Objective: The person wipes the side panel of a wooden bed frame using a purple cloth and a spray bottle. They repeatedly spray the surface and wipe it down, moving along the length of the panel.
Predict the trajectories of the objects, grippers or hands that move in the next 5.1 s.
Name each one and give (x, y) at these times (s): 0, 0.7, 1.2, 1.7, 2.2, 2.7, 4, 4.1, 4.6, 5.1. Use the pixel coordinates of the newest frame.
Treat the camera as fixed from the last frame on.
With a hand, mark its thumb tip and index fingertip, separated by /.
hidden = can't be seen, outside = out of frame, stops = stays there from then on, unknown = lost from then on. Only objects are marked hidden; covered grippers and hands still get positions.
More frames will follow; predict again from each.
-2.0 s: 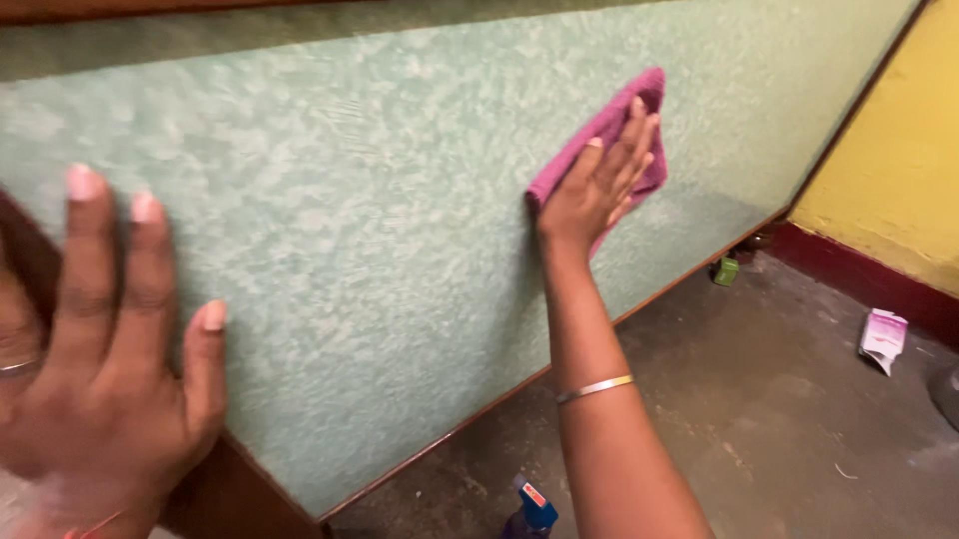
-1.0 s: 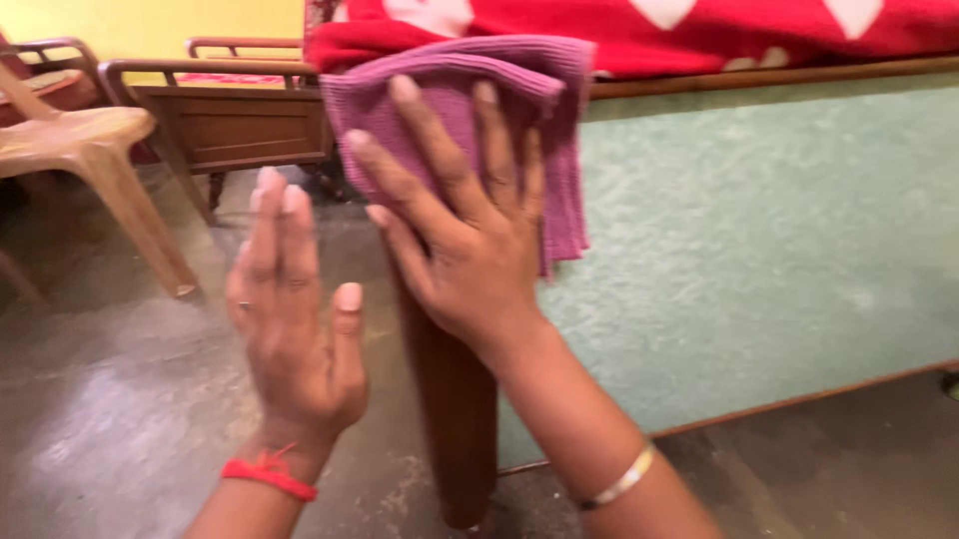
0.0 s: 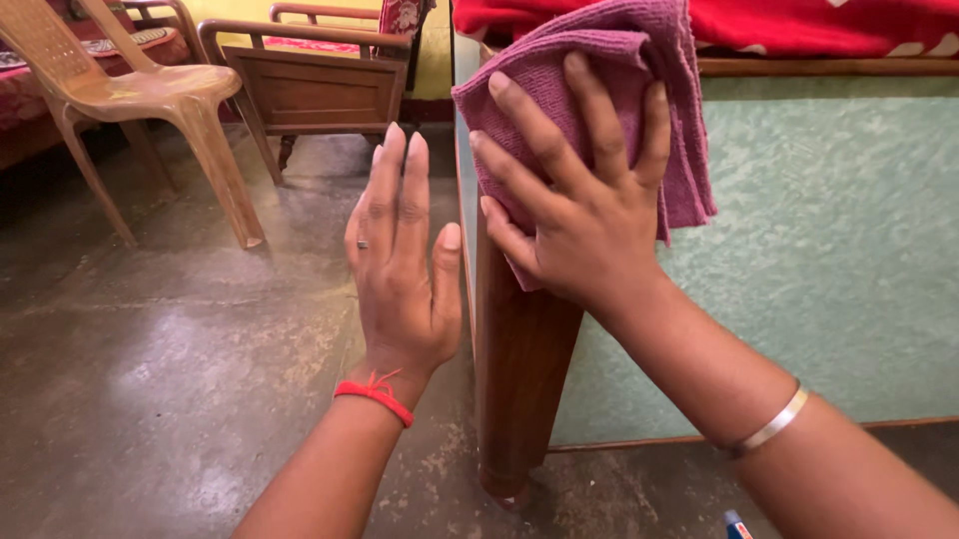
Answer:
purple cloth: (587, 127) (522, 441) (591, 166) outside outside (763, 223) (644, 325) (723, 310) (938, 321) (611, 375)
left hand: (447, 230)/(412, 147) (494, 278)/(486, 203) (550, 224)/(498, 140) (607, 239)/(588, 167) (613, 244)/(582, 172) (610, 248)/(582, 169) (611, 258)/(578, 179) (612, 283)/(593, 203) (611, 298)/(618, 234) (605, 298)/(611, 232)
right hand: (497, 209)/(489, 156) (511, 477)/(474, 449) (525, 241)/(502, 185) (862, 194)/(939, 122) (901, 161)/outside (663, 255)/(708, 172) (581, 356)/(595, 300) (639, 341)/(672, 280) (937, 291)/outside (549, 399)/(554, 354)

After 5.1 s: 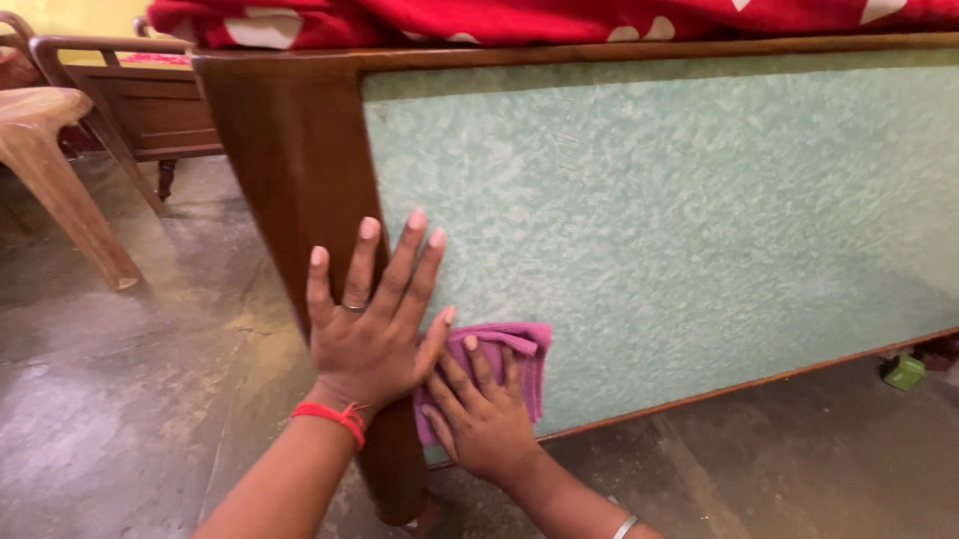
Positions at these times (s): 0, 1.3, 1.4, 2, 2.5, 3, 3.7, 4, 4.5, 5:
purple cloth: (487, 374) (582, 405) (633, 399) (418, 455) (547, 412) (608, 394) (673, 383) (696, 373) (486, 424) (742, 351)
left hand: (448, 300)/(437, 232) (444, 299)/(427, 221) (444, 296)/(427, 219) (445, 289)/(431, 217) (444, 282)/(429, 212) (447, 278)/(440, 212) (442, 280)/(436, 212) stops
right hand: (429, 409)/(425, 362) (597, 382)/(641, 387) (651, 373)/(682, 382) (434, 457)/(486, 429) (587, 372)/(633, 376) (544, 386)/(604, 378) (680, 361)/(729, 359) (692, 352)/(742, 337) (473, 449)/(450, 407) (760, 334)/(798, 317)

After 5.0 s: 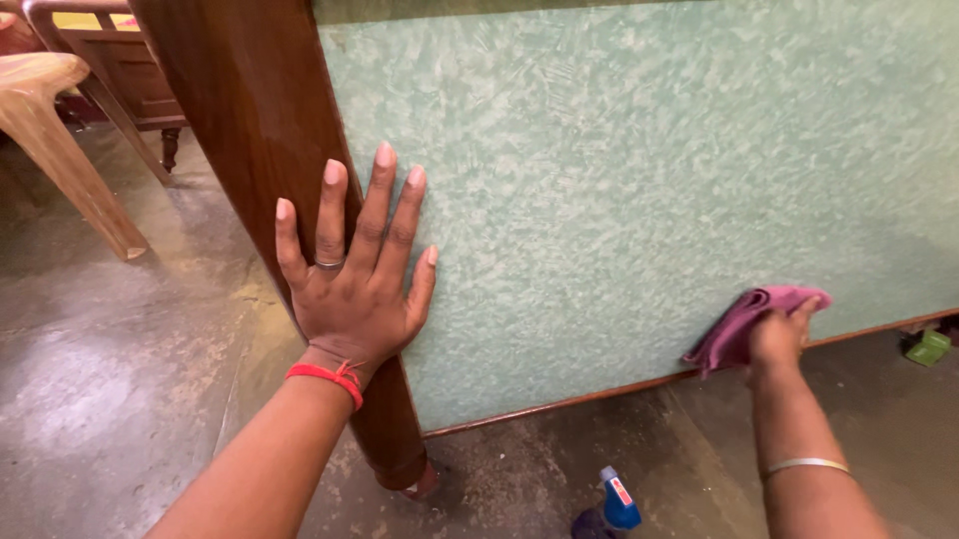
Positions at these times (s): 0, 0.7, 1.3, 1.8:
purple cloth: (752, 323) (482, 379) (754, 291) (740, 253)
left hand: (423, 242)/(415, 172) (422, 245)/(416, 176) (426, 249)/(416, 180) (454, 268)/(418, 182)
right hand: (773, 305)/(815, 288) (448, 419)/(419, 391) (754, 277)/(818, 252) (703, 260)/(776, 218)

